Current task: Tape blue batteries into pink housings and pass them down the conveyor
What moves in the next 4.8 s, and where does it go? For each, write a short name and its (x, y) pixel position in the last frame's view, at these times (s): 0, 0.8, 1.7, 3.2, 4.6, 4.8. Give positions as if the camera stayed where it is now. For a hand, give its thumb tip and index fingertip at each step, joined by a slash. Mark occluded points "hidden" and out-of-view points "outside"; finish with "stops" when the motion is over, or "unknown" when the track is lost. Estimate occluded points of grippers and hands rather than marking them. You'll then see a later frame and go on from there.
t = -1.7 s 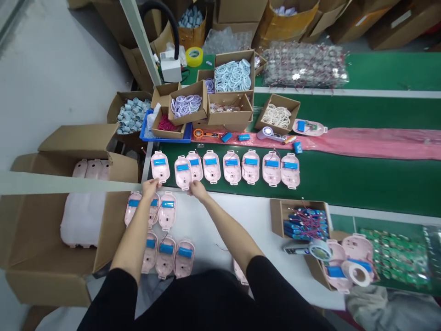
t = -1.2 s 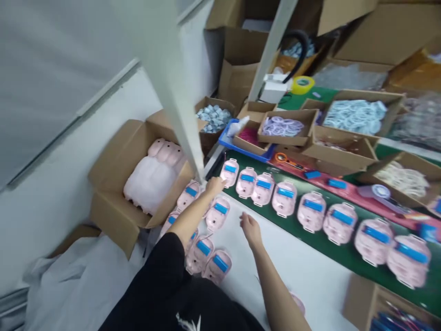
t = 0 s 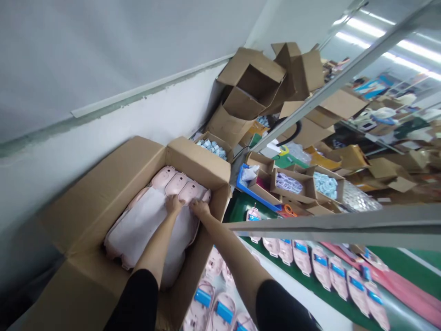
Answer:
empty pink housing: (201, 197) outside outside outside stops
empty pink housing: (187, 191) outside (323, 316) (333, 322) stops
empty pink housing: (176, 185) (176, 185) (176, 185) (178, 184) outside outside
empty pink housing: (163, 178) hidden hidden (164, 178) (311, 318) (298, 300)
left hand: (182, 201)/(178, 199) outside (331, 330)/(325, 310) (161, 186)/(155, 184) (300, 322)/(304, 330) (286, 299)/(288, 296)
right hand: (194, 206)/(190, 206) outside outside (174, 191)/(179, 191) outside outside

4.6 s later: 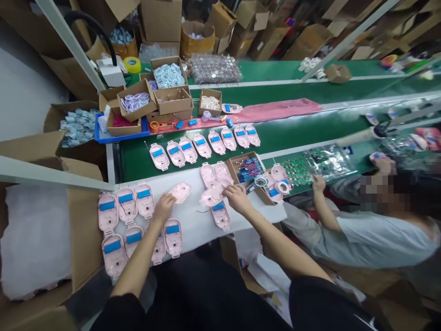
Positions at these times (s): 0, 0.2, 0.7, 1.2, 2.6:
empty pink housing: (213, 195) (213, 190) (197, 184) (195, 183) (192, 181)
empty pink housing: (178, 194) (176, 189) (172, 189) (179, 188) (178, 185)
left hand: (169, 203)/(177, 204) (162, 198)/(168, 193) (175, 194)/(177, 187) (184, 204)/(181, 193) (136, 186)/(134, 182)
right hand: (229, 196)/(221, 196) (223, 188)/(217, 192) (200, 181)/(192, 181) (206, 197)/(204, 190) (156, 202)/(159, 209)

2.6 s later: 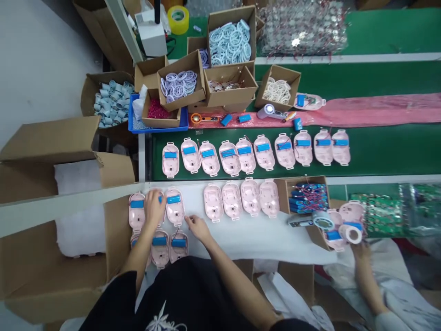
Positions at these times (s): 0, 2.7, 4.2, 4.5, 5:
empty pink housing: hidden (166, 256) hidden (273, 237) (273, 237)
right hand: (184, 214)/(186, 221) (148, 284)/(158, 260) unknown

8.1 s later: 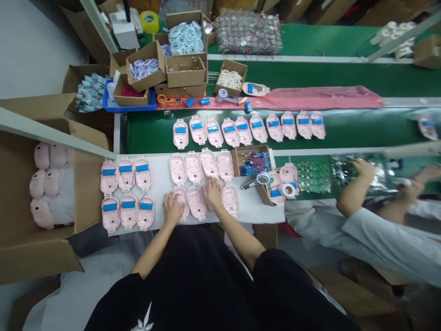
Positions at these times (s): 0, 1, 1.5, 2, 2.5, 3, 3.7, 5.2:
pink housing with blue battery: (143, 173) (155, 154) (172, 132) stops
pink housing with blue battery: (126, 175) (126, 175) (134, 173) (132, 169) (161, 131) (176, 134) stops
pink housing with blue battery: (109, 177) (111, 171) (117, 175) (121, 181) (142, 135) (160, 135) stops
empty pink housing: hidden hidden hidden hidden hidden hidden (52, 186) (165, 173)
empty pink housing: (42, 212) (42, 212) (42, 212) (42, 212) (42, 212) (42, 212) (43, 206) (152, 175)
left hand: (183, 202)/(178, 193) (126, 178)/(112, 171) (115, 183)/(109, 174) (117, 186)/(116, 179) (134, 141)/(134, 134) (100, 199)/(106, 200) (54, 212)/(41, 206) (127, 191)/(135, 186)
right hand: (203, 187)/(206, 179) (166, 160)/(167, 160) (147, 164)/(154, 168) (139, 174)/(143, 182) (156, 137)/(154, 143) (124, 213)/(132, 211) (52, 198)/(59, 195) (164, 175)/(157, 171)

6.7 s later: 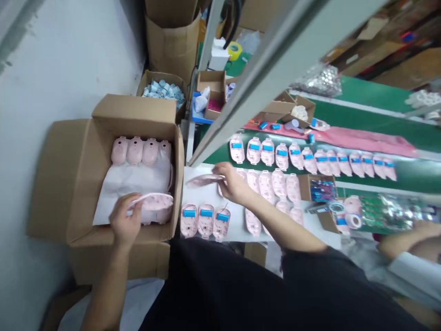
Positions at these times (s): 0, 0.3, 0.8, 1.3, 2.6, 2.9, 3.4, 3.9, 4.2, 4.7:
pink housing with blue battery: (189, 220) (189, 220) (189, 220) (189, 220) (189, 220) (189, 220) (189, 220) (189, 220) (189, 220) (197, 231)
pink housing with blue battery: (221, 223) (221, 223) (221, 223) (221, 223) (221, 223) (221, 223) (221, 223) (221, 223) (221, 223) (237, 235)
empty pink housing: (225, 187) (225, 187) (225, 187) (224, 179) (223, 177) (227, 179) stops
empty pink housing: (205, 179) (220, 179) (211, 179) (209, 178) (209, 178) (212, 178) stops
empty pink housing: (152, 201) (199, 186) (196, 182) (197, 178) (203, 179) (203, 179) (196, 179) stops
left hand: (141, 199)/(139, 196) (201, 173)/(202, 172) (200, 178)/(190, 169) (207, 181)/(200, 171) (241, 184)/(236, 173) (235, 186)/(231, 174) (210, 186)/(201, 176) (214, 196)/(207, 189) (200, 234)/(202, 242) (203, 248)/(199, 251)
right hand: (212, 177)/(204, 172) (229, 169)/(226, 165) (217, 168)/(216, 160) (224, 185)/(225, 177) (269, 176)/(273, 173) (257, 180)/(258, 173) (253, 182)/(254, 175) (243, 205)/(239, 202) (226, 235)/(225, 242) (248, 248)/(244, 254)

